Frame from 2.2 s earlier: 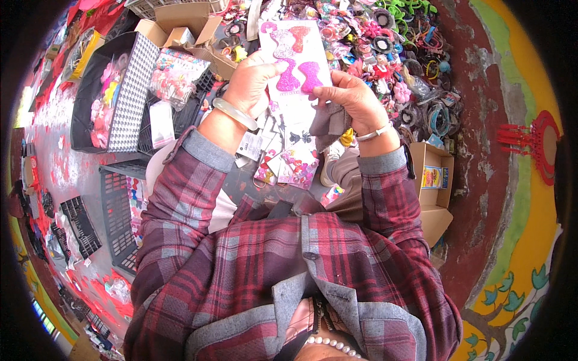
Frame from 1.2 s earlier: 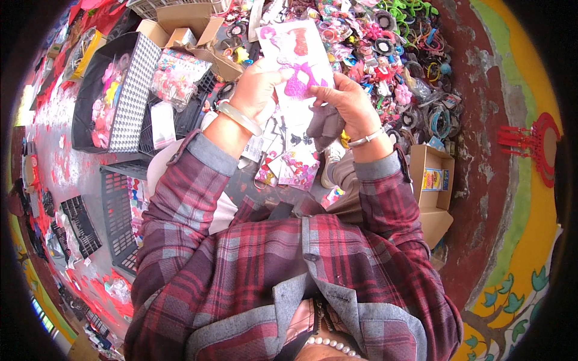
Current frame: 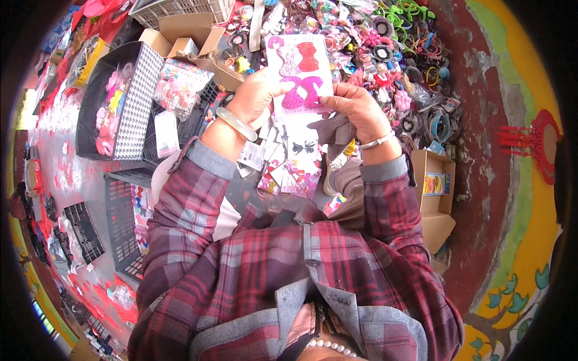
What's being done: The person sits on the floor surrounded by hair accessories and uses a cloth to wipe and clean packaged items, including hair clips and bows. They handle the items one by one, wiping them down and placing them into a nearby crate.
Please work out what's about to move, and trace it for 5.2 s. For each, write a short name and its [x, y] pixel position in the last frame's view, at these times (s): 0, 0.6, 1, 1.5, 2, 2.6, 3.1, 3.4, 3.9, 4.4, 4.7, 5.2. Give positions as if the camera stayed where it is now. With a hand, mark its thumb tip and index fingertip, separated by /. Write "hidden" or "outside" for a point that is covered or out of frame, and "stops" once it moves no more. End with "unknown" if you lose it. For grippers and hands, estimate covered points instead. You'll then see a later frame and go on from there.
pack of pink and red glitter bows: [300, 74] [273, 59] [304, 58] [298, 60] [309, 89] [292, 60] [305, 97] [302, 81] [310, 106] [300, 81] [281, 54] [245, 57]
gray-brown cleaning cloth: [332, 131] [322, 125] [310, 96] [285, 85] [360, 99] [263, 76] [301, 47] [279, 60] [306, 59] [350, 53] [268, 68] [325, 100]
left hand: [291, 81]/[297, 61] [273, 60]/[289, 55] [295, 75]/[318, 74] [287, 68]/[313, 62] [286, 67]/[311, 67] [254, 57]/[295, 53] [299, 80]/[316, 59] [306, 101]/[315, 61] [302, 120]/[323, 84] [287, 76]/[301, 62] [262, 61]/[283, 54] [228, 52]/[241, 42]
right hand: [324, 97]/[318, 94] [326, 79]/[323, 73] [356, 61]/[344, 45] [301, 72]/[320, 36] [378, 67]/[376, 64] [288, 101]/[274, 80] [314, 72]/[310, 52] [304, 83]/[297, 62] [331, 63]/[328, 48] [354, 57]/[359, 40] [289, 91]/[277, 75] [318, 95]/[313, 81]

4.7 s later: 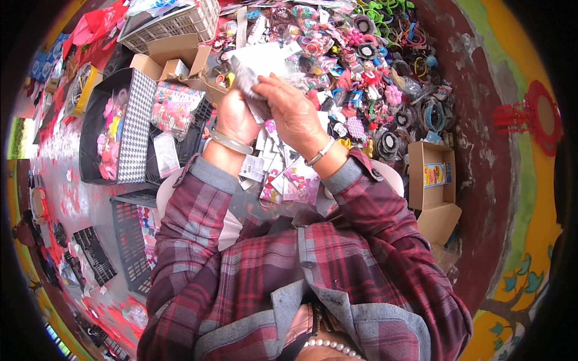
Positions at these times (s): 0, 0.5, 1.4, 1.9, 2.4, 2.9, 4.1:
pack of pink and red glitter bows: [262, 68] [228, 75] [254, 75] [271, 68] [283, 103] [281, 77] [260, 86]
gray-brown cleaning cloth: [250, 83] [307, 106] [283, 132] [265, 73] [296, 68] [255, 80] [290, 61]
left hand: [244, 77]/[263, 67] [212, 72]/[224, 61] [247, 70]/[255, 59] [256, 76]/[283, 69] [262, 81]/[289, 75] [286, 104]/[297, 93] [245, 76]/[262, 68]
right hand: [273, 103]/[259, 89] [301, 103]/[293, 90] [287, 92]/[279, 95] [279, 106]/[270, 86] [300, 77]/[299, 64] [275, 106]/[263, 94] [303, 93]/[292, 76]

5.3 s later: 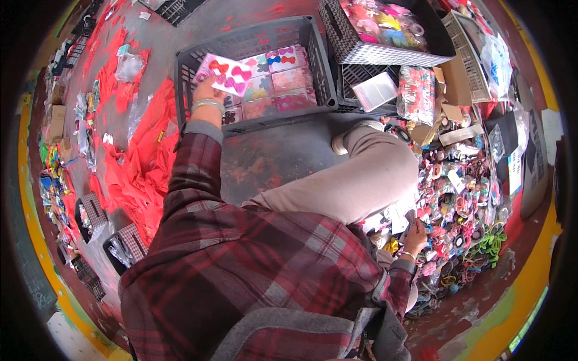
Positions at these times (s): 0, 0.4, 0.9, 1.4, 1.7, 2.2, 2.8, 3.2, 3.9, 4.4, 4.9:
pack of pink and red glitter bows: [224, 74] [255, 97] [269, 95] [269, 95] [269, 95] [269, 95] [269, 95] hidden hidden hidden hidden
gray-brown cleaning cloth: [410, 221] [404, 224] hidden hidden hidden hidden hidden hidden [442, 271] [438, 296] [433, 299]
pack of pink and red glitter bows: hidden hidden hidden hidden hidden hidden hidden hidden hidden [415, 209] [402, 201]
left hand: [217, 75]/[216, 73] [242, 90]/[241, 88] [242, 97]/[240, 92] [261, 99]/[263, 93] [247, 104]/[250, 100] [253, 104]/[252, 100] [268, 104]/[264, 104] [271, 105]/[267, 104] [368, 57]/[360, 64] [422, 200]/[423, 194] [399, 197]/[407, 194]
right hand: [416, 224]/[417, 219] [410, 222]/[411, 218] [403, 220]/[404, 217] [397, 225]/[398, 226] [393, 224]/[397, 222] [393, 223]/[396, 224] [394, 221]/[394, 224] [394, 217]/[393, 219] [449, 284]/[452, 275] [438, 311]/[448, 301] [434, 314]/[441, 302]

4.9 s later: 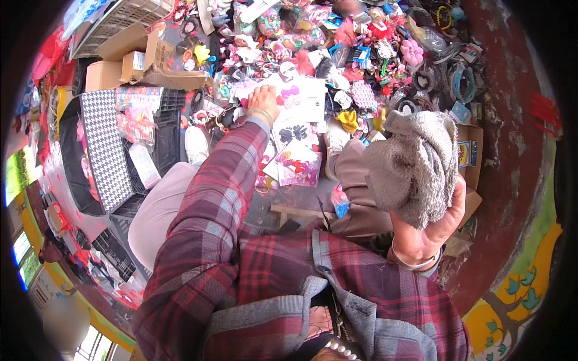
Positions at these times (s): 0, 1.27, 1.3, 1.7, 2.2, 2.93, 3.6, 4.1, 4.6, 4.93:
gray-brown cleaning cloth: [414, 167] [270, 191] [265, 187] [277, 168] [277, 167] [255, 149] [273, 143] [317, 120] [272, 150] [276, 153]
pack of pink and red glitter bows: [283, 97] [198, 134] [190, 122] [206, 108] [206, 114] [184, 99] [187, 111] [188, 106] [214, 106] [218, 127]
left hand: [275, 104]/[272, 90] [164, 140]/[170, 131] [162, 131]/[165, 121] [164, 117]/[179, 97] [181, 117]/[196, 104] [175, 113]/[178, 94] [114, 140]/[145, 95] [162, 122]/[174, 101] [170, 126]/[188, 108] [149, 118]/[187, 102]
right hand: [457, 178]/[440, 143] [236, 179]/[224, 128] [235, 168]/[228, 124] [249, 129]/[253, 142] [248, 129]/[254, 141] [244, 106]/[247, 112] [259, 111]/[262, 111] [289, 75]/[293, 75] [244, 111]/[241, 102] [257, 133]/[271, 123]

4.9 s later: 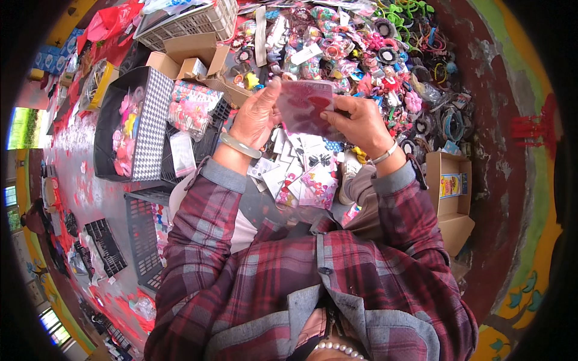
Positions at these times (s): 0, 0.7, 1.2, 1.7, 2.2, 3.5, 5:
gray-brown cleaning cloth: [335, 132] [334, 139] [331, 148] [333, 148] [331, 143] [331, 141] [334, 146]
pack of pink and red glitter bows: [305, 106] [304, 107] [301, 118] [304, 119] [301, 118] [298, 123] [298, 115]
left hand: [273, 80]/[290, 86] [278, 86]/[292, 89] [286, 97]/[296, 98] [283, 101]/[294, 95] [287, 96]/[294, 95] [295, 101]/[300, 97] [295, 108]/[304, 98]
right hand: [327, 116]/[335, 113] [326, 106]/[320, 107] [317, 123]/[315, 124] [320, 120]/[317, 121] [319, 108]/[319, 116] [315, 116]/[322, 106] [316, 114]/[316, 120]

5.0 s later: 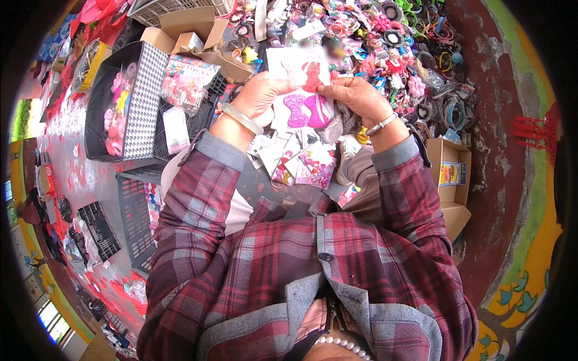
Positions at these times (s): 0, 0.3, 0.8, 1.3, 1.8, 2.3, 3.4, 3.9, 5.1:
gray-brown cleaning cloth: [338, 123] [336, 123] [324, 115] [338, 83] [359, 71] [285, 41] [310, 70] [329, 54] [323, 63]
pack of pink and red glitter bows: [301, 88] [284, 70] [286, 66] [297, 51] [271, 57] [301, 33] [311, 114] [294, 75] [259, 53]
left hand: [298, 80]/[307, 71] [276, 62]/[284, 55] [281, 58]/[290, 49] [272, 49]/[276, 45] [268, 54]/[280, 44] [248, 43]/[298, 42] [314, 96]/[329, 74] [275, 54]/[295, 49] [221, 42]/[248, 29]
right hand: [320, 89]/[319, 95] [321, 92]/[317, 96] [320, 84]/[314, 84] [321, 80]/[319, 77] [392, 49]/[370, 45] [280, 95]/[271, 62] [317, 54]/[315, 40] [332, 63]/[331, 46] [324, 65]/[321, 48]

